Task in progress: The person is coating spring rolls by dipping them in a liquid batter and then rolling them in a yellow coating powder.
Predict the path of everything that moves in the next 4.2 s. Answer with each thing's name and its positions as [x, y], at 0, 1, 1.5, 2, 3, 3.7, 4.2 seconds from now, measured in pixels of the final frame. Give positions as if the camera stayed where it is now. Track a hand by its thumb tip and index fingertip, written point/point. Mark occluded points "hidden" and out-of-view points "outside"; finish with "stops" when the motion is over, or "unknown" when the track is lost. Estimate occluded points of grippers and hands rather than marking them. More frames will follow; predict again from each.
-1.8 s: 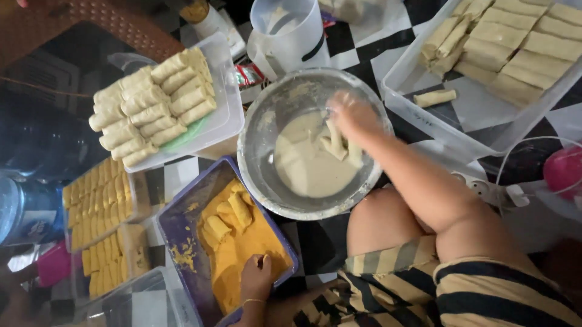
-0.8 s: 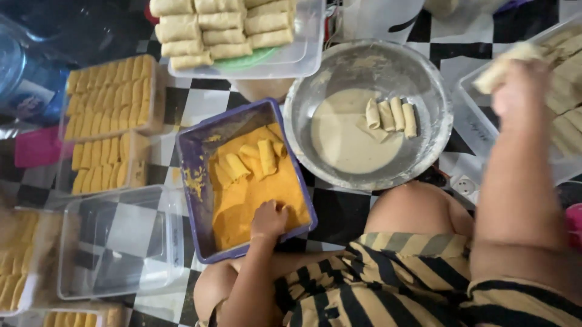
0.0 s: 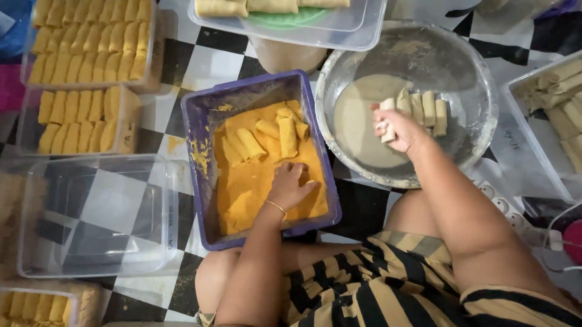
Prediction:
spring roll: hidden hidden hidden hidden hidden [402, 110] [310, 196]
spring roll: [388, 120] [307, 187] [302, 194] [279, 157] [264, 145] stops
spring roll: hidden hidden [406, 105] [407, 118] [298, 184] [285, 155] [274, 140]
left hand: [315, 186]/[306, 172] [313, 199]/[299, 188] [302, 176]/[296, 175] [294, 172]/[282, 162] [302, 179]/[292, 178] [287, 165]/[274, 155] [298, 177]/[296, 190]
right hand: [374, 114]/[371, 109] [362, 124]/[359, 118] [397, 128]/[403, 118] [403, 104]/[404, 105] [391, 113]/[395, 103] [399, 93]/[395, 96] [321, 184]/[310, 181]

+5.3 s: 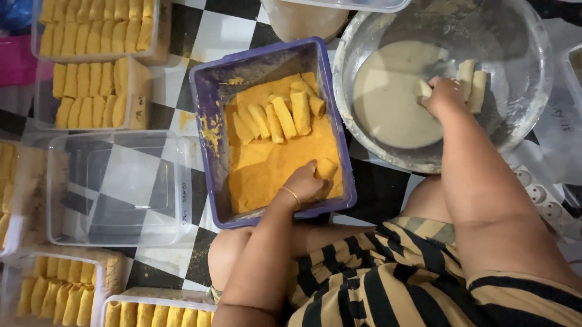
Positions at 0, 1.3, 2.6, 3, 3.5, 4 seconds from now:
spring roll: [476, 91] [476, 91] [476, 91] [450, 91] [424, 88] [335, 140]
spring roll: [465, 78] [440, 80] [322, 173] [314, 162] [314, 180] [257, 145]
spring roll: [424, 90] [314, 171] [288, 96] stops
spring roll: [325, 172] [298, 110] hidden hidden hidden hidden
left hand: [334, 184]/[318, 165] [304, 151]/[300, 150] [312, 154]/[301, 159] [309, 153]/[296, 148] [325, 179]/[311, 165] [283, 176]/[278, 176]
right hand: [420, 97]/[429, 85] [436, 90]/[445, 80] [336, 140]/[332, 138] [448, 91]/[459, 88] [423, 85]/[426, 83] [353, 149]/[339, 134]

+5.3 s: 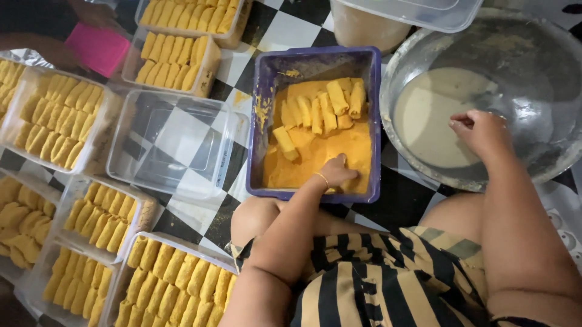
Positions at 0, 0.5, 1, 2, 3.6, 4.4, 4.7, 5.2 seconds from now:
spring roll: hidden [344, 167] [343, 159] [334, 163] [215, 172] [230, 195] stops
spring roll: [285, 143] [285, 143] [285, 143] [285, 143] [285, 143] [283, 134] [287, 139] [218, 181]
left hand: [360, 173]/[347, 163] [348, 158]/[338, 158] [353, 165]/[342, 146] [311, 164]/[310, 163] [214, 185]/[213, 182] [293, 142]/[274, 129] [286, 141]/[275, 127] [219, 182]/[213, 176]
right hand: [452, 122]/[453, 123] [449, 121]/[451, 121] [448, 125]/[451, 123] [443, 130]/[447, 127] [439, 135]/[445, 132] [439, 134]/[443, 130] [439, 132]/[442, 129] [445, 135]/[450, 127]

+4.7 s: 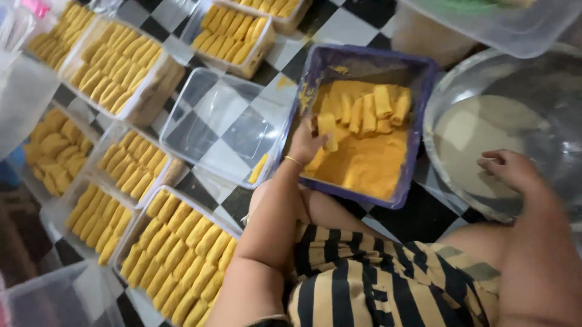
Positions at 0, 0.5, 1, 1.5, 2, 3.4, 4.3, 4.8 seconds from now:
spring roll: [327, 132] [249, 157] [249, 166] [248, 174] stops
spring roll: [333, 108] [333, 108] [333, 108] [329, 94] [287, 105] [240, 171] stops
spring roll: [346, 109] [346, 109] [346, 109] [346, 109] [346, 109] [329, 107] [233, 156] [228, 166]
left hand: [326, 134]/[318, 118] [248, 160]/[244, 152] [289, 114]/[292, 109] [338, 101]/[330, 104] [290, 115]/[285, 97] [335, 95]/[321, 99] [231, 157]/[229, 158] [257, 115]/[252, 103]
right hand: [479, 160]/[483, 157] [482, 165]/[489, 159] [479, 165]/[484, 164] [477, 163]/[480, 162] [473, 164]/[479, 161] [473, 165]/[475, 163] [478, 170]/[478, 168] [465, 166]/[472, 163]

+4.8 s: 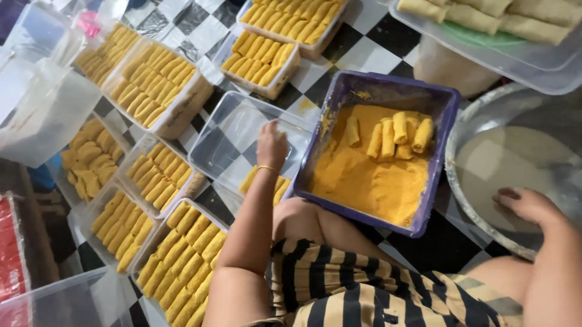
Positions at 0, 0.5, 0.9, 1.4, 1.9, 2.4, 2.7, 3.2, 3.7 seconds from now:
spring roll: [375, 140] [375, 140] [375, 140] [375, 140] [375, 140] [373, 150] [355, 162] [231, 151] [227, 171]
spring roll: [353, 131] [353, 130] [348, 132] [242, 169] [237, 177] stops
left hand: [283, 136]/[279, 125] [360, 128]/[351, 132] [348, 138]/[345, 121] [244, 172]/[238, 163] [297, 135]/[301, 128] [385, 149]/[372, 136] [358, 142]/[359, 145] [235, 152]/[229, 142] [258, 137]/[260, 127]
right hand: [492, 196]/[499, 193] [490, 196]/[495, 193] [490, 197]/[494, 195] [500, 203]/[502, 198] [488, 202]/[494, 200] [490, 198]/[494, 195] [488, 198]/[492, 196] [488, 197]/[489, 194] [495, 208]/[501, 204]

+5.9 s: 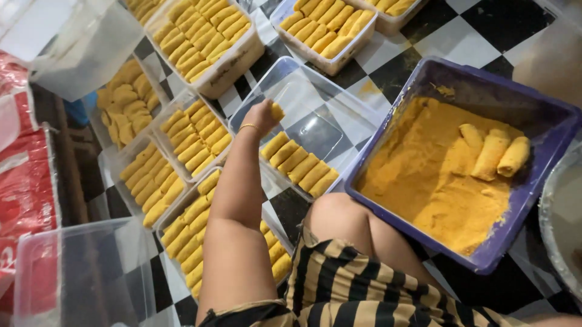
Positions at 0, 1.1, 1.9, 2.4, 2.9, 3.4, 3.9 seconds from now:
spring roll: [274, 112] [268, 139] stops
spring roll: [514, 156] [514, 156] [514, 165] [541, 149] [541, 149] [541, 149] hidden
spring roll: [490, 156] [490, 156] [476, 168] [471, 204] stops
spring roll: [471, 137] [471, 137] [433, 125] [412, 119] [466, 118] [433, 120] [473, 127]
left hand: [281, 125]/[274, 105] [259, 128]/[256, 116] [535, 144]/[507, 144] [433, 130]/[417, 124] [481, 132]/[481, 108] [463, 136]/[442, 131] [499, 146]/[476, 135]

